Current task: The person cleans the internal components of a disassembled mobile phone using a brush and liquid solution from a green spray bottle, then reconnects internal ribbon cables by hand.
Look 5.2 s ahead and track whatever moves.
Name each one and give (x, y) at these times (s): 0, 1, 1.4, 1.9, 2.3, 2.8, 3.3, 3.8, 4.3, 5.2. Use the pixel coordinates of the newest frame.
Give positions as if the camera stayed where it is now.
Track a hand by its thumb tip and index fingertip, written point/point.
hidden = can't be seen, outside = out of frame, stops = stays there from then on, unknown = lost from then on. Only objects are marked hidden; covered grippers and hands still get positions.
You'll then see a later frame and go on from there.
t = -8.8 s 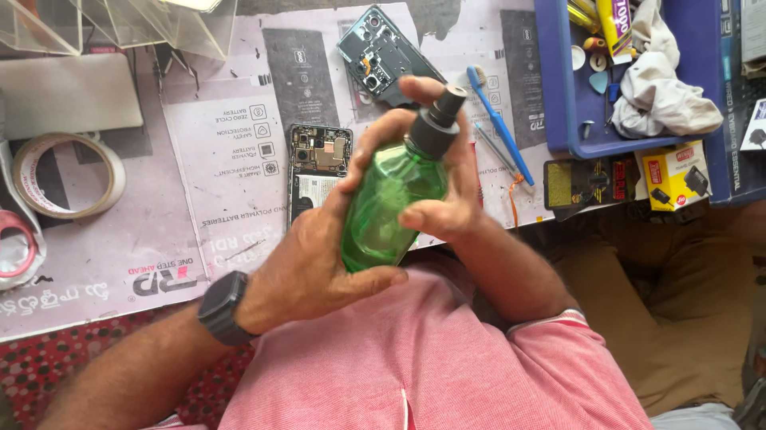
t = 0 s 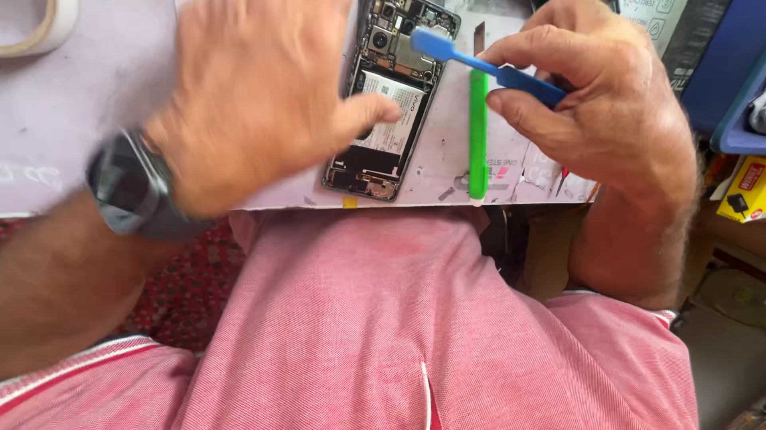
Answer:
blue toothbrush: (497, 72) (461, 56) (462, 43) (442, 40) (430, 17) (433, 2) (441, 10) (441, 15) (451, 25) (499, 73)
opened phone with exposed battery and circuit board: (390, 98) (387, 87) (386, 87) (385, 84) (385, 83) (384, 81) (383, 80) (381, 80) (385, 84) (372, 74)
left hand: (389, 115)/outside (355, 64)/(345, 49) (349, 65)/(344, 55) (342, 53)/(343, 53) (340, 55)/(340, 59) (344, 49)/(340, 56) (339, 51)/(338, 60) (334, 52)/(337, 57) (342, 59)/(354, 33) (368, 142)/(340, 33)
right hand: (497, 86)/(495, 58) (465, 64)/(467, 39) (465, 62)/(466, 36) (488, 32)/(463, 31) outside/(455, 4) outside (486, 7)/(459, 4) (480, 14)/(462, 8) (490, 30)/(469, 17) (493, 96)/(515, 56)

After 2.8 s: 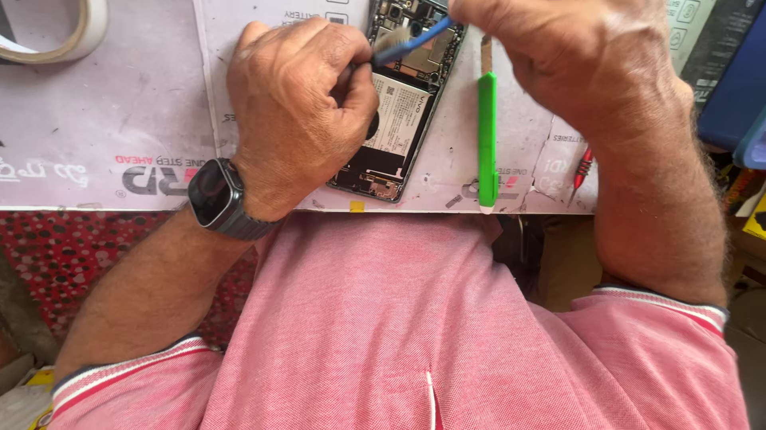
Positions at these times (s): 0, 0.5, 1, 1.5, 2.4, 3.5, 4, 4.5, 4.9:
blue toothbrush: (450, 21) (457, 30) (458, 34) (467, 44) (516, 95) (466, 146) (487, 126) (496, 130) (491, 146)
opened phone with exposed battery and circuit board: (397, 99) (397, 98) (394, 98) (398, 103) (385, 93) (364, 100) (350, 93) stops
left hand: (358, 67)/(353, 76) (352, 70)/(351, 79) (347, 70)/(350, 76) (355, 78)/(368, 54) (380, 159)/(353, 58) (383, 157)/(383, 96) (392, 127)/(392, 121) (386, 136)/(398, 122) (389, 144)/(396, 127)
right hand: (513, 12)/(474, 12) (505, 28)/(477, 25) (499, 33)/(479, 28) (508, 50)/(487, 37) (509, 118)/(533, 80) (473, 181)/(474, 127) (497, 160)/(506, 114) (498, 162)/(507, 117) (499, 171)/(501, 134)

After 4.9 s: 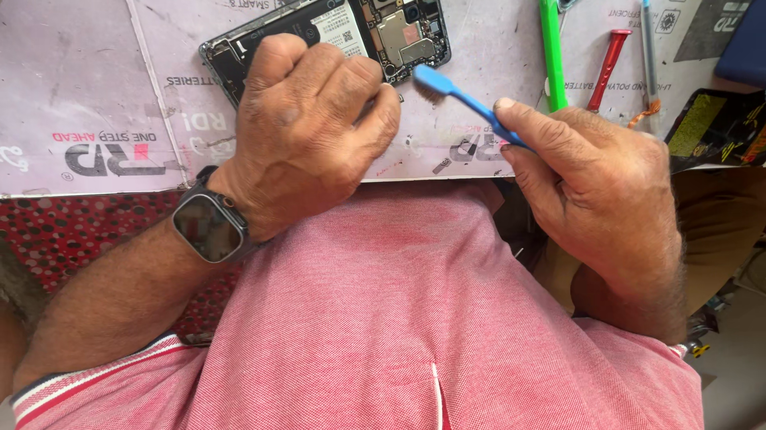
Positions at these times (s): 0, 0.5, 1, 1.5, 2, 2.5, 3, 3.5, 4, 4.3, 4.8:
blue toothbrush: (493, 117) (474, 128) (476, 129) (478, 129) (484, 121) (476, 131) (482, 95) (483, 95) (483, 93) (483, 93) (476, 93)
opened phone with exposed battery and circuit board: (326, 55) (328, 54) (332, 56) (332, 56) (328, 53) (329, 56) (334, 58) (336, 58) (339, 56) (341, 55) (346, 54)
left hand: (374, 117)/(382, 97) (379, 107)/(379, 93) (377, 107)/(380, 91) (378, 107)/(381, 92) (375, 106)/(382, 87) (376, 103)/(382, 87) (365, 101)/(383, 65) (362, 76)/(385, 50) (362, 83)/(387, 64) (365, 85)/(386, 63) (364, 83)/(395, 62)
right hand: (501, 146)/(505, 102) (484, 157)/(482, 115) (485, 154)/(482, 115) (492, 153)/(488, 117) (492, 148)/(490, 109) (490, 156)/(488, 118) (489, 122)/(491, 83) (489, 124)/(494, 83) (488, 126)/(495, 83) (489, 124)/(496, 79) (486, 126)/(489, 81)

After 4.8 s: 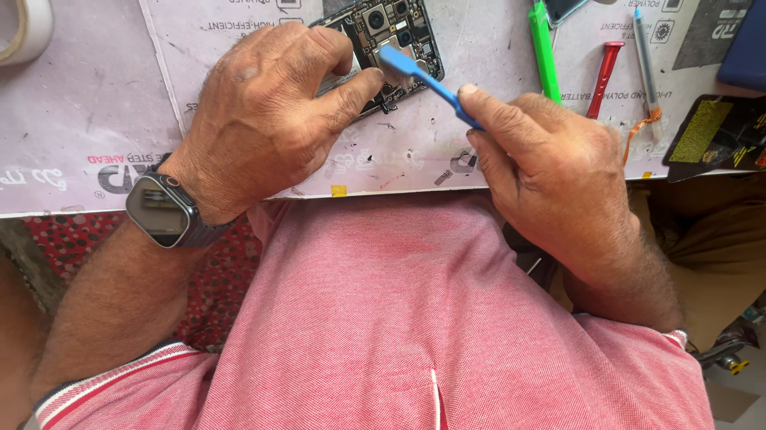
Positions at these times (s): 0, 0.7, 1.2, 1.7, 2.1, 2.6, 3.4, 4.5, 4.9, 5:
blue toothbrush: (456, 103) (441, 112) (437, 111) (427, 99) (438, 112) (441, 96) (460, 98) (442, 102) stops
left hand: (349, 99)/(376, 79) (348, 112)/(371, 89) (352, 108)/(371, 83) (352, 110)/(373, 81) (346, 107)/(373, 77) (334, 96)/(358, 79) (340, 91)/(366, 48) (344, 92)/(347, 62) (341, 91)/(344, 67) (343, 91)/(346, 68)
right hand: (469, 134)/(466, 92) (459, 152)/(445, 102) (454, 150)/(446, 105) (446, 142)/(437, 96) (451, 147)/(442, 100) (455, 141)/(451, 95) (474, 149)/(477, 97) (459, 149)/(458, 104) (451, 149)/(447, 108) (452, 146)/(450, 108)

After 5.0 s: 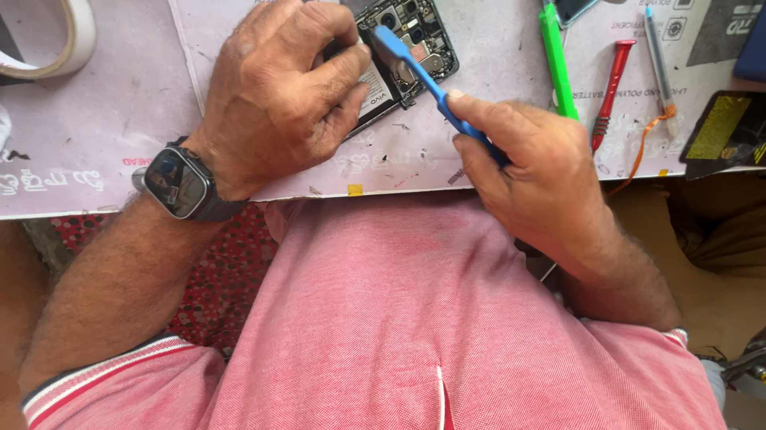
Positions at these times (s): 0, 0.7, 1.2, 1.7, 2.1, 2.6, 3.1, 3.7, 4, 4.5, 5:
blue toothbrush: (440, 97) (439, 95) (445, 104) (451, 110) (440, 103) (451, 115) (451, 109) (446, 98) (434, 92) (437, 92) (471, 75)
left hand: (351, 87)/(354, 65) (345, 85)/(352, 64) (345, 84)/(351, 58) (344, 81)/(352, 58) (349, 87)/(355, 61) (350, 78)/(354, 56) (349, 81)/(356, 60) (354, 82)/(359, 59) (353, 80)/(357, 59) (350, 55)/(352, 26) (352, 35)/(355, 31)
right hand: (457, 138)/(454, 101) (458, 131)/(453, 100) (467, 144)/(462, 107) (466, 145)/(461, 105) (458, 143)/(454, 107) (465, 147)/(461, 110) (465, 141)/(460, 107) (461, 136)/(454, 95) (460, 136)/(453, 98) (463, 132)/(454, 93) (494, 101)/(481, 77)

